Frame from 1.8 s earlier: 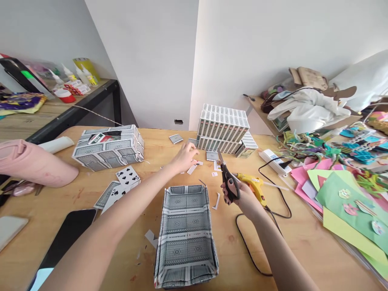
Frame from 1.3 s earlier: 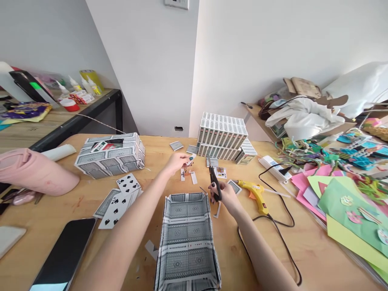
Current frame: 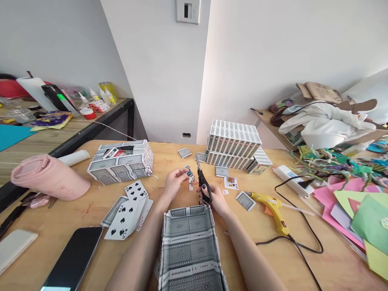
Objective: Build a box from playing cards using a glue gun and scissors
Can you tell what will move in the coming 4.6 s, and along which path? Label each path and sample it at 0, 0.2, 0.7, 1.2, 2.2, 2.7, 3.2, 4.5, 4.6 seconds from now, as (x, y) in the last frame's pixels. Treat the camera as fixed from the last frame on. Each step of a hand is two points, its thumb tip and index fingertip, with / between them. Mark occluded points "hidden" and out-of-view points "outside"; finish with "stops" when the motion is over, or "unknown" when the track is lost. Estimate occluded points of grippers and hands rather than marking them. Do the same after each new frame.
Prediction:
black-handled scissors: (202, 179) (201, 179) (199, 184) (197, 184) stops
small playing-card strip: (189, 171) (185, 169) (185, 167) (183, 165) stops
left hand: (190, 174)/(188, 171) (188, 172)/(185, 170) (186, 168)/(186, 170) (185, 166)/(185, 171) (185, 167)/(187, 172) (184, 168)/(186, 172) (185, 168)/(187, 172) (182, 166)/(182, 173) (182, 166)/(182, 173)
right hand: (202, 186)/(201, 193) (196, 193)/(201, 193) (205, 193)/(203, 200) (203, 194)/(203, 202) (202, 194)/(203, 201) (201, 196)/(202, 201) (200, 194)/(202, 201) (197, 196)/(200, 202) (197, 196)/(200, 202)

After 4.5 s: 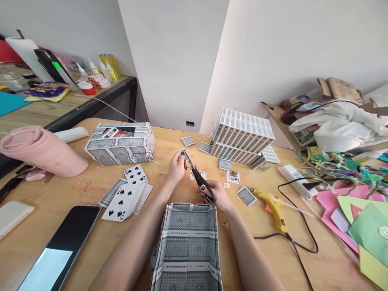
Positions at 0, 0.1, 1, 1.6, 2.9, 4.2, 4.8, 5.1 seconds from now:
black-handled scissors: (198, 175) (198, 176) (197, 176) (200, 176) (208, 174) stops
open playing-card box: (189, 249) (189, 249) (189, 249) (189, 249) (189, 249) (186, 275) (165, 236) (166, 235)
small playing-card strip: (184, 154) (184, 154) (184, 154) (190, 158) (194, 160) (206, 180) (199, 193) (199, 193)
left hand: (185, 154)/(184, 162) (185, 154)/(184, 162) (185, 154)/(183, 161) (191, 160)/(188, 166) (197, 165)/(196, 164) (173, 222)/(181, 210) (193, 198)/(202, 196) (191, 197)/(202, 197)
right hand: (199, 187)/(200, 192) (199, 187)/(200, 193) (196, 188)/(202, 193) (202, 184)/(201, 190) (213, 182)/(214, 181) (213, 185)/(207, 182) (208, 195)/(204, 197) (209, 195)/(203, 197)

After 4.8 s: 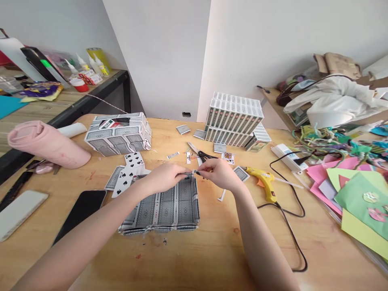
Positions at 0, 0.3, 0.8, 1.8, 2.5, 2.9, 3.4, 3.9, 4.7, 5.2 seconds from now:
black-handled scissors: (202, 155) (202, 155) (202, 155) (204, 157) (203, 154) (199, 161) (199, 161) (198, 161) (198, 163) (208, 165)
small playing-card strip: (193, 172) (193, 172) (194, 172) (191, 154) (181, 146) (183, 142) (186, 139) (186, 141) (186, 141) (193, 146)
left hand: (187, 177)/(196, 175) (186, 176)/(196, 175) (186, 174)/(194, 174) (192, 156)/(192, 156) (181, 147)/(181, 145) (182, 142)/(182, 145) (186, 141)/(187, 145) (187, 143)/(186, 148) (184, 143)/(183, 148) (191, 146)/(192, 152)
right hand: (201, 173)/(198, 175) (203, 173)/(197, 176) (204, 171)/(199, 174) (213, 167)/(215, 162) (205, 158)/(205, 165) (207, 170)/(199, 175) (207, 171)/(197, 179) (207, 170)/(195, 180) (199, 172)/(201, 185) (216, 173)/(217, 174)

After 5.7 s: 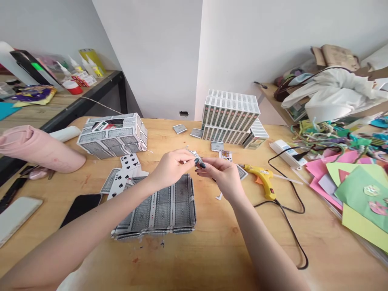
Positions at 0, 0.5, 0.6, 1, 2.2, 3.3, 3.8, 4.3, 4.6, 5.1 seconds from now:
small playing-card strip: (197, 159) (191, 173) (191, 173) (191, 173) (192, 173) (191, 175) (189, 174) (190, 174) (194, 175) (190, 175)
left hand: (195, 161)/(197, 169) (184, 175)/(189, 177) (184, 174)/(190, 176) (184, 174)/(189, 175) (183, 174)/(189, 175) (185, 175)/(189, 176) (186, 175)/(189, 177) stops
right hand: (203, 163)/(199, 160) (203, 171)/(199, 174) (201, 172)/(198, 175) (201, 171)/(198, 174) (200, 173)/(197, 175) (200, 175)/(194, 177) (198, 174)/(192, 177) (197, 174)/(190, 176) (205, 178)/(196, 176) (194, 182)/(189, 185)

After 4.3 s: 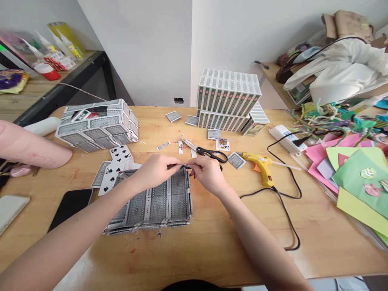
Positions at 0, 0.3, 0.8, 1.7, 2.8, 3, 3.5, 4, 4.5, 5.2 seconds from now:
open playing-card box: (152, 200) (151, 201) (151, 202) (152, 206) (179, 208) (179, 208) (177, 211) (179, 215) (179, 221) (181, 232)
cut face-card piece: (223, 145) (223, 145) (223, 145) (223, 145) (215, 143) (204, 138) (187, 151) (186, 152) (177, 159) (184, 173)
left hand: (181, 167)/(183, 170) (180, 167)/(183, 171) (181, 167)/(184, 171) (172, 167)/(182, 168) (165, 163)/(171, 159) (166, 164)/(173, 160) (169, 163)/(177, 157) (167, 167)/(176, 161) (169, 171)/(180, 166) (174, 178)/(182, 176)
right hand: (192, 165)/(185, 167) (200, 169)/(191, 167) (189, 174)/(183, 177) (183, 188)/(189, 187) (219, 141)/(220, 140) (203, 141)/(215, 138) (185, 155)/(196, 150) (187, 152)/(183, 146) (183, 160)/(178, 158) (193, 172)/(185, 169)

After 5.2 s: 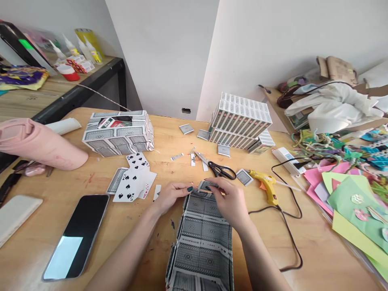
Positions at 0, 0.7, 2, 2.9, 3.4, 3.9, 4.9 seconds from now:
cut face-card piece: (206, 187) (199, 190) (200, 190) (196, 191) stops
left hand: (193, 190)/(199, 189) (193, 191)/(198, 188) (193, 191)/(200, 191) (194, 193)/(199, 189) (192, 193)/(198, 190) (193, 201)/(198, 186) (191, 203)/(203, 184)
right hand: (213, 187)/(205, 183) (206, 188)/(199, 188) (210, 183)/(201, 186) (209, 193)/(205, 196) (207, 196)/(204, 198) (207, 190)/(205, 195) (208, 194)/(200, 195)

